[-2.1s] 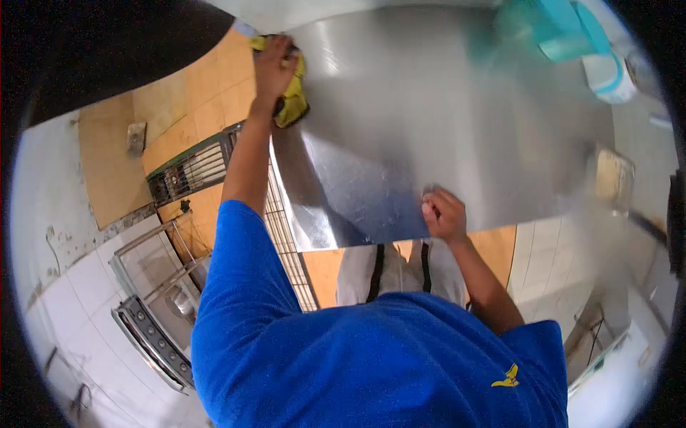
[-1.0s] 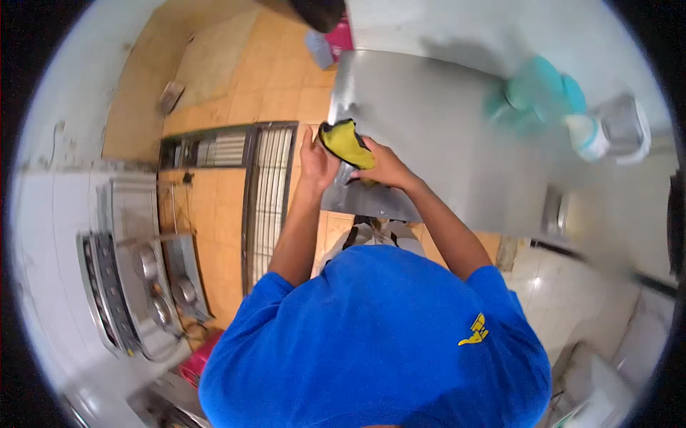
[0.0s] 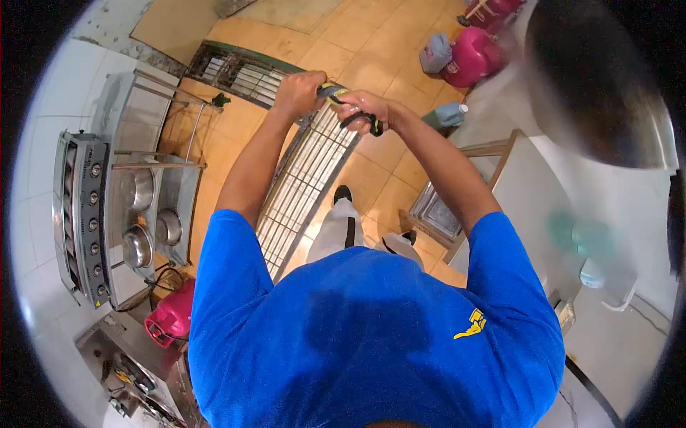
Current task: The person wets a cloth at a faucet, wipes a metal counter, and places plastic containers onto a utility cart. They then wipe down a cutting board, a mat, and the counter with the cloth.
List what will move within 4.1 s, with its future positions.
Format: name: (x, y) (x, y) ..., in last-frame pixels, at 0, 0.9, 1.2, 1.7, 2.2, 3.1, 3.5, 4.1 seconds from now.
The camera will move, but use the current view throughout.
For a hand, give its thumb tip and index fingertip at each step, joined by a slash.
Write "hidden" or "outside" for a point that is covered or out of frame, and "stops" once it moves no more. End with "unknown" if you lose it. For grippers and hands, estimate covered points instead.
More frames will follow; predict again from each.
yellow and dark grey cloth: (345, 107) (327, 81) (309, 99) (312, 83) (364, 139) (428, 126) (391, 47) outside
left hand: (324, 93)/(321, 82) (287, 79)/(322, 81) (305, 77)/(325, 90) (305, 84)/(310, 66) (305, 167)/(291, 150) (292, 194)/(290, 195) (266, 128)/(265, 130) (265, 32)/(266, 40)
right hand: (334, 98)/(350, 107) (317, 106)/(319, 87) (318, 100)/(311, 81) (310, 95)/(316, 91) (370, 155)/(374, 143) (421, 137)/(425, 136) (383, 50)/(386, 50) outside

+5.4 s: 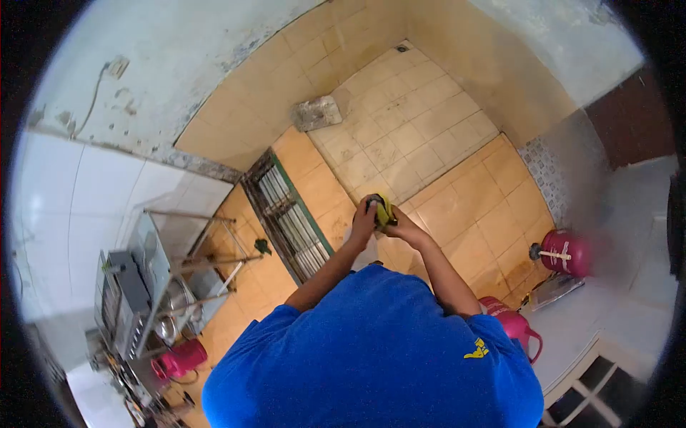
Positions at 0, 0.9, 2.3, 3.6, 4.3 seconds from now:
yellow and dark grey cloth: (379, 211) (394, 85) (346, 10) (346, 10) (336, 5)
left hand: (372, 203)/(373, 198) (302, 47)/(305, 44) (346, 7)/(349, 10) (343, 5)/(348, 10) outside/(335, 1)
right hand: (380, 226)/(379, 211) (403, 80)/(393, 80) (346, 3)/(346, 9) (353, 0)/(348, 6) (335, 0)/(339, 3)

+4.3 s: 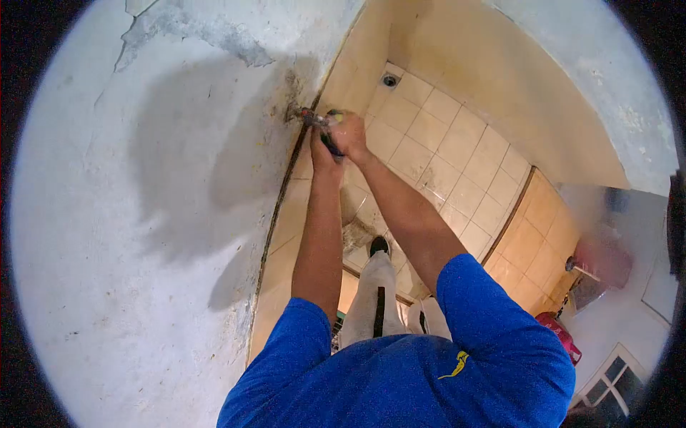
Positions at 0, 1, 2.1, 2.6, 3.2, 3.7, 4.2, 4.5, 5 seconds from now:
yellow and dark grey cloth: (333, 134) (320, 137) (406, 152) (496, 222) (452, 223) (438, 285) (542, 343) (509, 395) outside
faucet with red handle: (305, 114) (305, 114) (311, 118) (347, 164) (399, 237) (399, 237) hidden hidden hidden
left hand: (312, 125)/(325, 120) (305, 132)/(300, 128) (312, 113)/(302, 103) (370, 119)/(374, 97) (475, 236)/(463, 231) (466, 296)/(444, 292) (545, 359)/(547, 349) (510, 407)/(513, 400) outside
right hand: (325, 118)/(330, 114) (317, 122)/(332, 123) (420, 145)/(409, 146) (519, 220)/(510, 218) (500, 340)/(498, 329) (489, 384)/(485, 381) (490, 417)/(488, 413) (490, 427)/(491, 423) outside

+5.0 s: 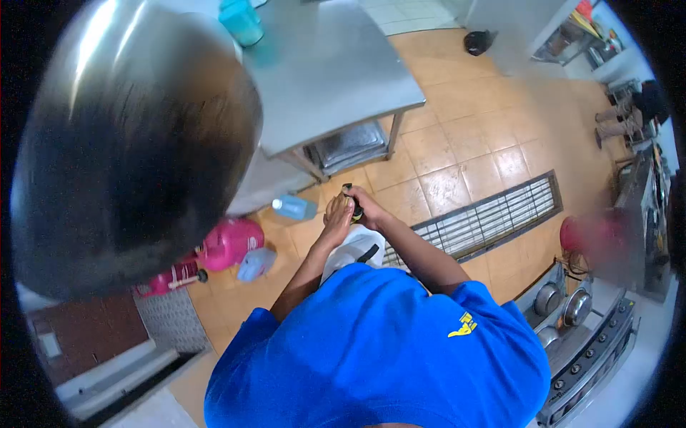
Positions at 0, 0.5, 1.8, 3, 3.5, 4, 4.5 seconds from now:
yellow and dark grey cloth: (352, 203) (388, 101) (364, 65) (328, 25) (327, 22) stops
left hand: (351, 205)/(343, 195) (347, 102)/(336, 98) (342, 119)/(325, 123) (337, 126)/(321, 131) (338, 28)/(321, 32) (328, 16)/(315, 23) (326, 14)/(313, 22)
right hand: (347, 190)/(343, 192) (381, 75)/(383, 74) (356, 51)/(355, 49) (332, 15)/(321, 4) outside outside outside

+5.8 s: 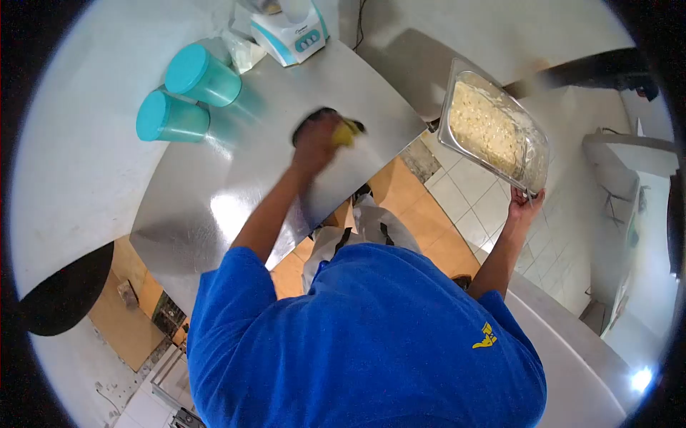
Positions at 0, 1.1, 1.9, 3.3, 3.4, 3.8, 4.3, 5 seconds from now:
yellow and dark grey cloth: (330, 129) (366, 45) (393, 177) (384, 221) (319, 230) (401, 190) (205, 301) (150, 252)
metal pan of batter with spoon: (494, 128) (489, 143) (490, 148) (480, 144) (479, 143) (483, 136) (450, 140) (450, 145)
left hand: (335, 137)/(335, 114) (383, 56)/(376, 36) (393, 192)/(403, 164) (389, 234)/(386, 205) (332, 242)/(308, 224) (420, 206)/(424, 174) (214, 301)/(202, 304) (160, 253)/(145, 252)
right hand: (543, 188)/(535, 178) (551, 189)/(542, 182) (553, 186)/(541, 175) (553, 171)/(539, 161) (554, 168)/(539, 159) (563, 152)/(546, 142) (538, 139)/(522, 133) (534, 205)/(527, 194)

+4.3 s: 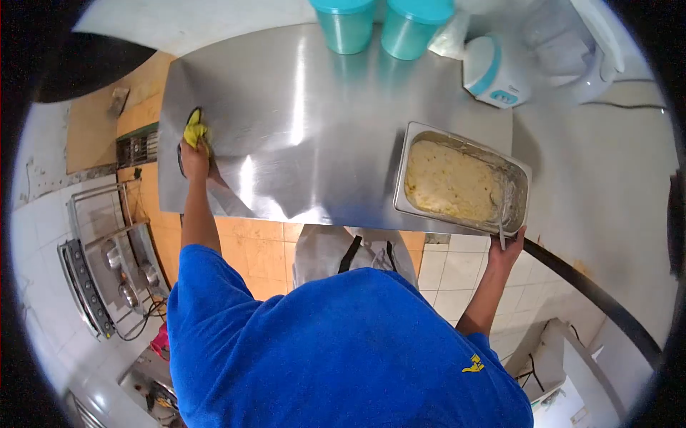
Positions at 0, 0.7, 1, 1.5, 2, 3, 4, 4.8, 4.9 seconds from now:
yellow and dark grey cloth: (194, 135) (190, 71) (222, 173) (189, 171) (166, 114) (218, 148) (206, 169) (406, 152) (396, 118)
metal pan of batter with spoon: (462, 180) (459, 185) (459, 185) (459, 185) (459, 185) (434, 174) (263, 57) stops
left hand: (201, 139)/(190, 134) (198, 77)/(190, 67) (220, 182)/(230, 176) (195, 189)/(198, 172) (132, 162)/(127, 156) (215, 163)/(206, 145) (209, 185)/(208, 164) (363, 144)/(372, 120) (298, 147)/(307, 134)
right hand: (527, 228)/(517, 218) (491, 267)/(489, 261) (318, 187)/(321, 183) (191, 177)/(191, 159) (177, 116)/(172, 109) (502, 202)/(493, 200) (322, 54)/(328, 60) (411, 136)/(432, 131) (381, 110)/(389, 110)

